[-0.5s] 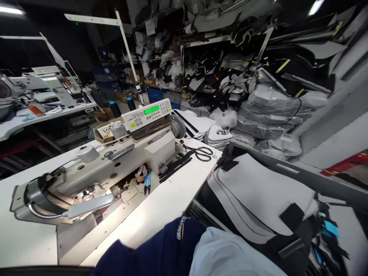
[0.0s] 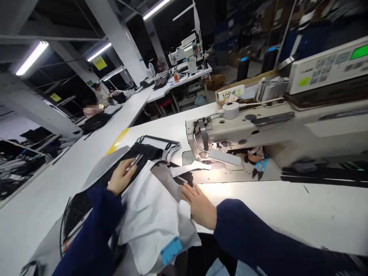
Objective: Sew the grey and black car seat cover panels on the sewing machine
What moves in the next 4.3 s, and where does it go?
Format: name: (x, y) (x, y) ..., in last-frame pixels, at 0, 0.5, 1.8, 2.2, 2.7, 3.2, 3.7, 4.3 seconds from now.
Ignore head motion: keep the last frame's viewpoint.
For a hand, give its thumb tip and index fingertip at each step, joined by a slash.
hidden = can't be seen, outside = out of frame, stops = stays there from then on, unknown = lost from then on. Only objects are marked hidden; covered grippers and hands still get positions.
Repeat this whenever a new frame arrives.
grey and black car seat cover: (127, 195) (126, 197) (137, 194) (137, 194) (140, 193) (140, 189) stops
left hand: (138, 168)/(138, 162) (174, 164)/(179, 157) (195, 173)/(197, 166) (196, 172)/(198, 168) (202, 174)/(203, 168) (206, 174)/(207, 171) (204, 174)/(206, 174) (202, 171)/(205, 173)
right hand: (186, 207)/(180, 193) (188, 192)/(187, 191) (196, 188)/(191, 184) (197, 187)/(192, 180) (202, 185)/(196, 183) (205, 185)/(199, 185) (206, 186)/(200, 183) (207, 184)/(201, 180)

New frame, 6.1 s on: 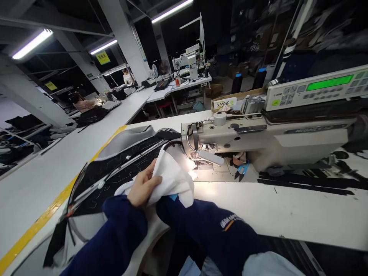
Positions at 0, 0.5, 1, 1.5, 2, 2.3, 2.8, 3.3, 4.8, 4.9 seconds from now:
grey and black car seat cover: (118, 180) (128, 184) (132, 173) (130, 177) (134, 176) stops
left hand: (162, 180)/(160, 160) (160, 196)/(153, 178) (195, 176)/(195, 177) (188, 168)/(188, 169) (192, 167)/(190, 167) (188, 170)/(191, 169) (194, 172)/(192, 174) unknown

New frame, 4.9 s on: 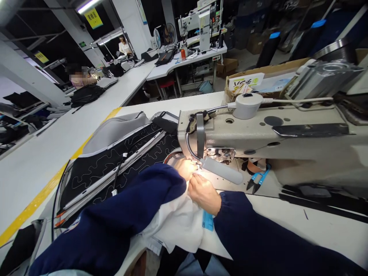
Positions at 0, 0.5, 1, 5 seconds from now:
grey and black car seat cover: (118, 176) (103, 183) (99, 202) (114, 175)
left hand: (191, 170)/(194, 172) (169, 154)/(172, 154) (140, 161)/(136, 163) (184, 169)/(176, 173)
right hand: (193, 186)/(192, 184) (202, 193)/(187, 184) (148, 143)/(149, 128) (206, 220)/(193, 216)

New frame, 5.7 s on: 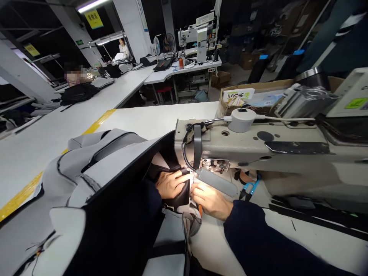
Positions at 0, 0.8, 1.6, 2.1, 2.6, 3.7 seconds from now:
grey and black car seat cover: (106, 188) (102, 197) (103, 189) (105, 184) (107, 184) (118, 174)
left hand: (184, 183)/(185, 181) (188, 189)/(188, 183) (186, 193)/(190, 183) (186, 188)/(190, 187) (186, 185)/(190, 181) (183, 175)/(186, 176)

